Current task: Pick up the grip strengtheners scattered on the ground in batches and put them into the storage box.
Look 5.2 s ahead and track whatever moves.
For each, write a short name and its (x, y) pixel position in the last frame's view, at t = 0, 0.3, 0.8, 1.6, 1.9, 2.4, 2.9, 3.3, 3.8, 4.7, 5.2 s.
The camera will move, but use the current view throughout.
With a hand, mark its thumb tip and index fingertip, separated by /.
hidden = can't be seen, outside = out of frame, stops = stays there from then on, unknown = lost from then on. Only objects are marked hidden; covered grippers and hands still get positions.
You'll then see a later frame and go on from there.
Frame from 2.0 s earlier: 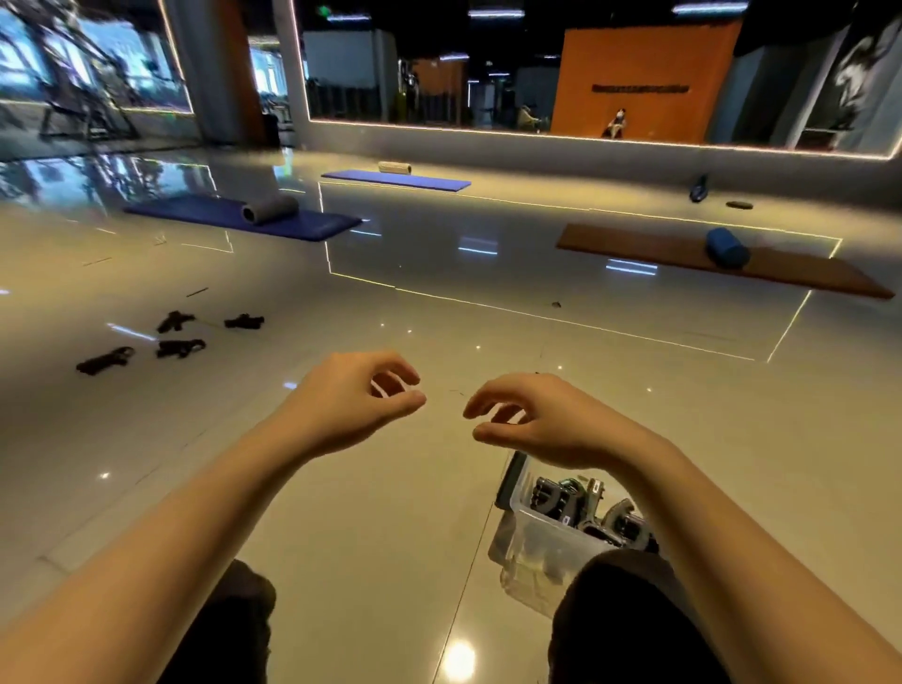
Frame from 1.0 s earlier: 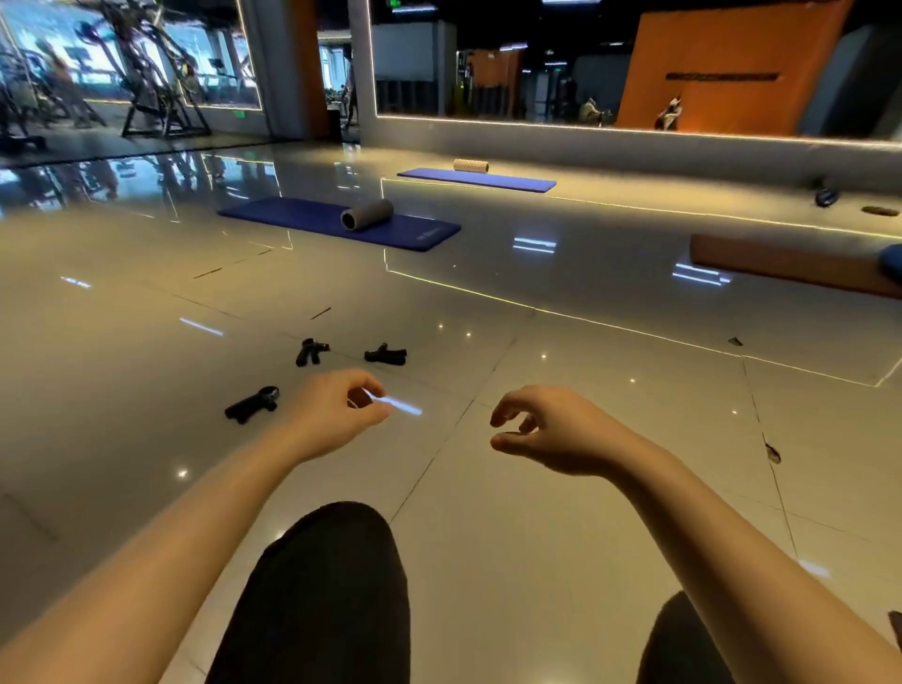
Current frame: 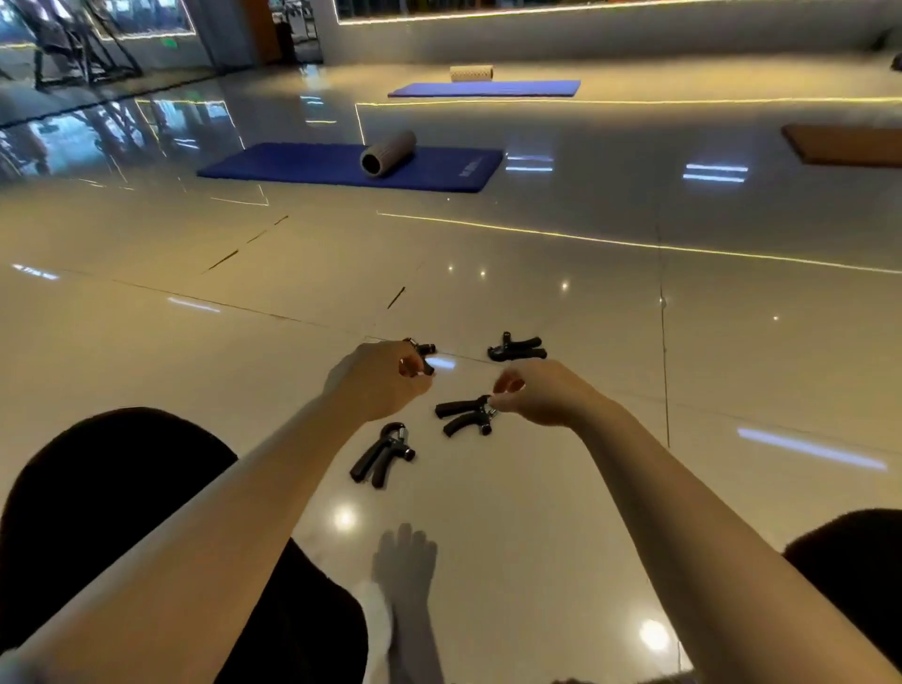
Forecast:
black grip strengthener: (385, 451) (385, 451) (383, 450) (391, 465) (400, 444) (412, 342) (415, 397) (511, 547) outside outside outside
black grip strengthener: (468, 413) (468, 413) (470, 413) (470, 483) (449, 468) (471, 331) (433, 317) (643, 422) outside outside outside
left hand: (431, 373)/(424, 366) (409, 433)/(406, 424) (387, 484)/(368, 465) (388, 497)/(368, 466) (397, 464)/(380, 440) (419, 348)/(395, 306) (452, 386)/(403, 324) (559, 517)/(503, 465) outside outside unknown
right hand: (486, 400)/(490, 392) (457, 449)/(467, 436) (457, 436)/(451, 421) (442, 504)/(426, 468) (437, 471)/(440, 439) (447, 334)/(457, 300) (405, 314)/(409, 282) (620, 406)/(604, 363) outside outside unknown

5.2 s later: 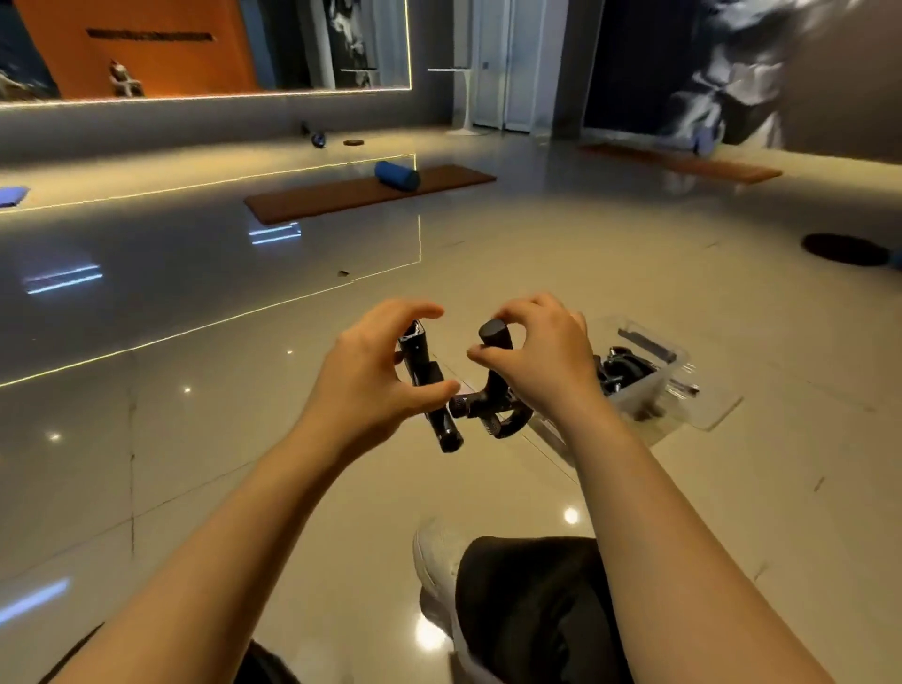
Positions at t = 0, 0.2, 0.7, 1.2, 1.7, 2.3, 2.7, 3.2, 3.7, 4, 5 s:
black grip strengthener: (428, 385) (461, 430) (565, 446) (573, 398) (566, 344) (602, 326) (647, 360) (749, 315) (745, 294) (703, 297) (619, 340)
black grip strengthener: (498, 388) (582, 456) (754, 529) (739, 441) (678, 346) (695, 311) (723, 336) (757, 288) (761, 264) (691, 300) (613, 369)
left hand: (458, 386)/(444, 312) (497, 423)/(487, 354) (598, 448)/(601, 392) (605, 404)/(592, 371) (597, 339)/(584, 305) (624, 305)/(591, 278) (658, 344)/(624, 325) (756, 300)/(723, 273) (756, 277)/(717, 257) (710, 276)/(674, 259) (629, 328)/(596, 316)
right hand: (467, 337)/(485, 315) (558, 402)/(571, 383) (726, 477)/(748, 466) (729, 409)/(749, 402) (670, 319)/(681, 308) (672, 308)/(669, 292) (706, 326)/(693, 314) (739, 278)/(726, 266) (729, 250)/(723, 235) (668, 277)/(656, 268) (608, 345)/(601, 347)

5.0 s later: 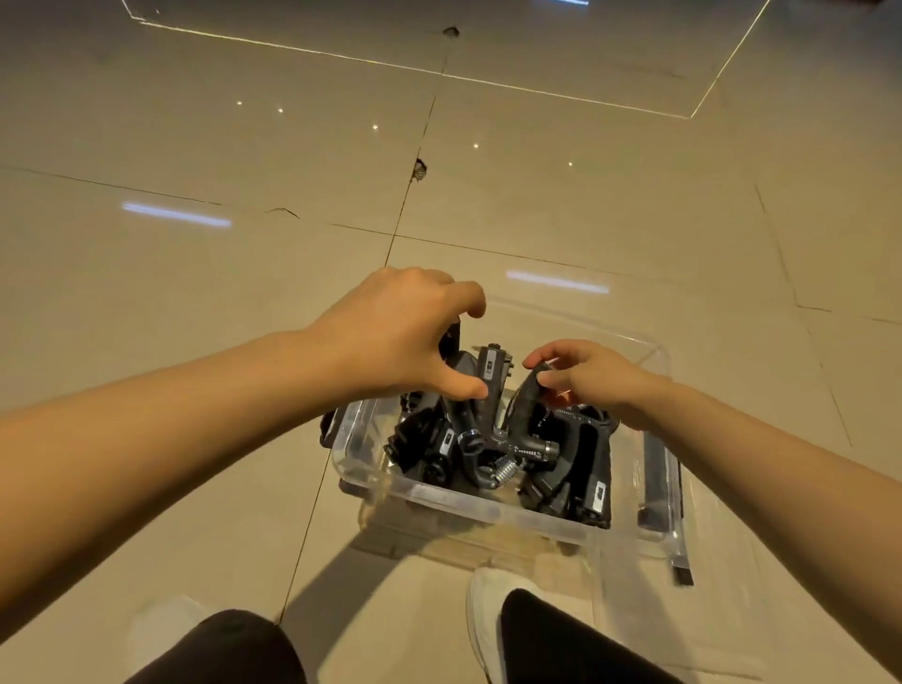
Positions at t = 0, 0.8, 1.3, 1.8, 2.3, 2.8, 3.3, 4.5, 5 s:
black grip strengthener: (457, 392) (440, 369) (442, 371) (418, 389) (420, 385) (425, 399) (425, 399) hidden hidden
left hand: (498, 388)/(489, 304) (480, 364)/(451, 314) (432, 394)/(423, 354) (396, 420)/(394, 363) (399, 417)/(392, 364) (386, 443)/(398, 377) unknown
right hand: (543, 379)/(525, 372) (447, 399)/(455, 349) (487, 352)/(457, 338) (454, 418)/(423, 401) (402, 428)/(416, 395) (474, 410)/(459, 375) unknown

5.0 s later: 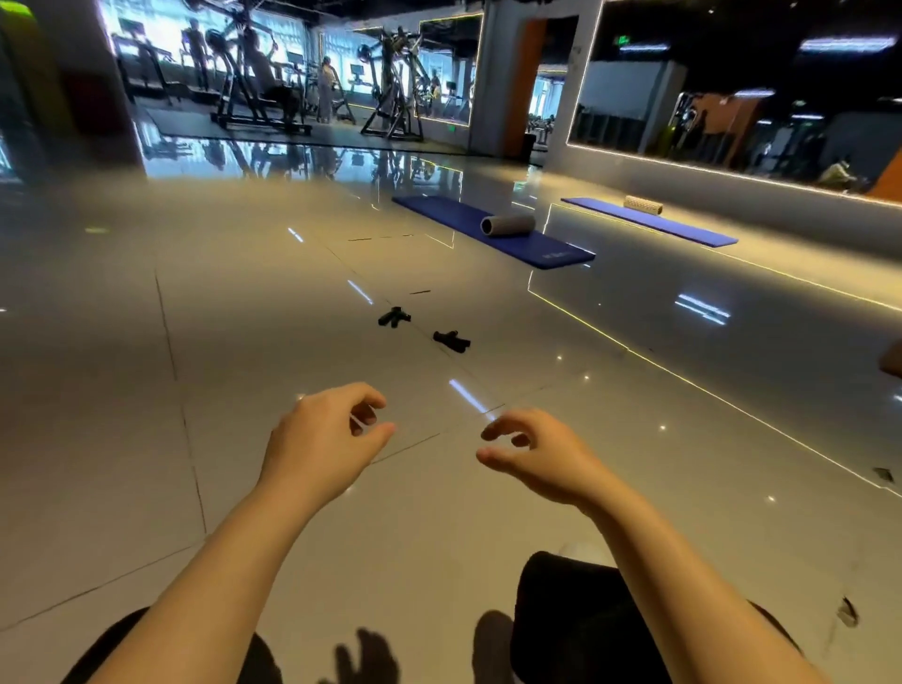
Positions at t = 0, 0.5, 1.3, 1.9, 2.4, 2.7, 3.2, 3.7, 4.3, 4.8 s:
black grip strengthener: (395, 317) (395, 317) (395, 317) (395, 317) (395, 317) (395, 317) (396, 317) (394, 323) (396, 336) (398, 334)
black grip strengthener: (451, 341) (451, 341) (451, 341) (451, 341) (451, 341) (451, 341) (450, 340) (449, 344) (447, 338) (435, 353)
left hand: (394, 421)/(389, 407) (491, 318)/(489, 306) (400, 259)/(399, 254) (409, 257)/(407, 256) (390, 264)/(385, 264) (399, 294)/(395, 291) (399, 321)/(396, 309) (400, 331)/(399, 323) stops
right hand: (472, 447)/(475, 429) (542, 325)/(548, 312) (452, 273)/(458, 268) (447, 258)/(449, 255) (414, 256)/(418, 257) (444, 313)/(451, 319) (453, 350)/(462, 338) (459, 354)/(463, 340) (454, 349)/(459, 335) (434, 365)/(446, 357)

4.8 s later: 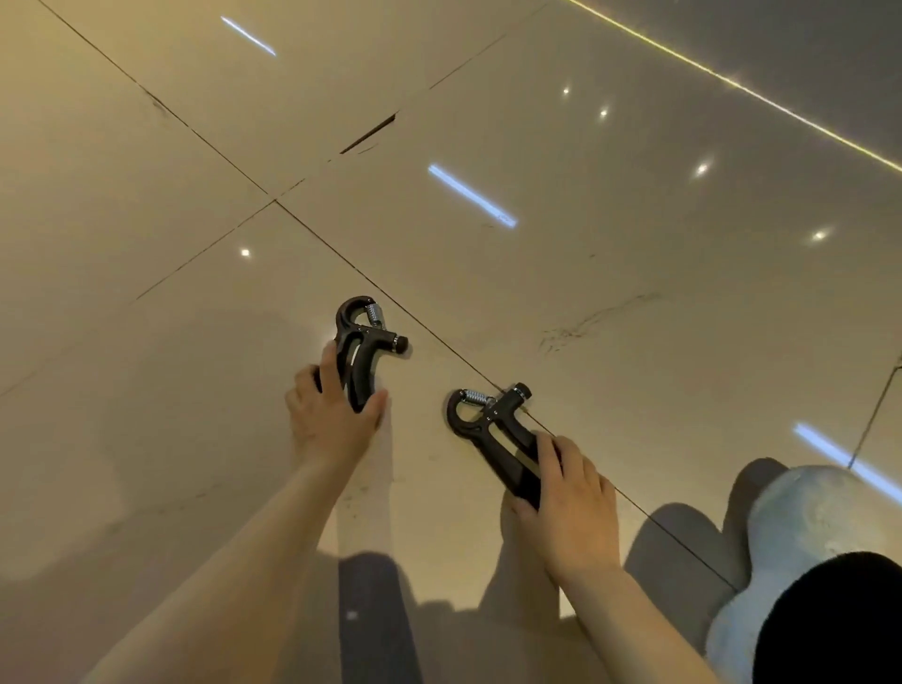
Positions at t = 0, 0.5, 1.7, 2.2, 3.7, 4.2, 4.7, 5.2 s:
black grip strengthener: (361, 348) (307, 407) hidden hidden hidden hidden hidden hidden
black grip strengthener: (499, 434) (497, 458) hidden hidden hidden hidden hidden hidden
left hand: (384, 390)/(330, 344) (309, 399)/(312, 347) unknown

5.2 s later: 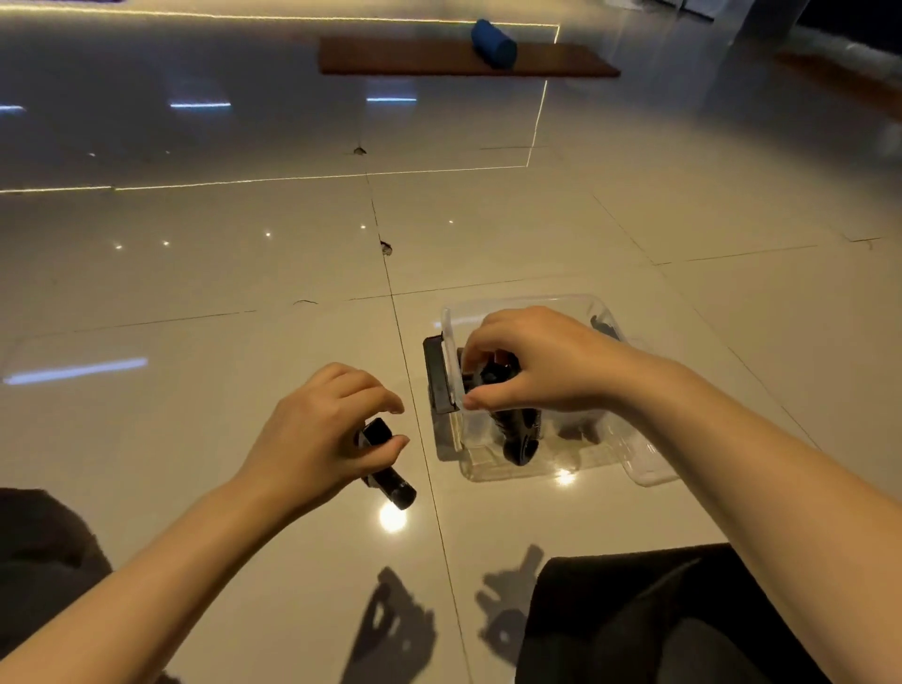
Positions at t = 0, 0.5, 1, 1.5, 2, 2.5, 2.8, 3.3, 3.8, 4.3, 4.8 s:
black grip strengthener: (383, 463) (635, 491) (702, 467) (717, 420) (640, 373) (576, 332) (539, 341) (500, 355) (494, 362) (502, 330) (515, 332)
black grip strengthener: (512, 409) outside outside outside (756, 335) (681, 304) (608, 333) (588, 353) (587, 356) (589, 342) (589, 342)
left hand: (403, 440)/(395, 419) (653, 477)/(629, 450) (724, 424)/(705, 400) (747, 361)/(738, 328) (665, 336)/(662, 320) (596, 303)/(587, 293) (560, 308)/(539, 311) (504, 371)/(487, 361) (503, 388)/(479, 367) (511, 341)/(483, 324) (532, 351)/(503, 337)
right hand: (454, 398)/(457, 368) (716, 403)/(692, 365) (733, 385)/(699, 338) (761, 390)/(717, 292) (678, 362)/(638, 310) (655, 355)/(607, 333) (606, 360)/(576, 365) (606, 370)/(558, 373) (592, 383)/(553, 375) (565, 372)/(547, 354) (531, 328)/(533, 319)

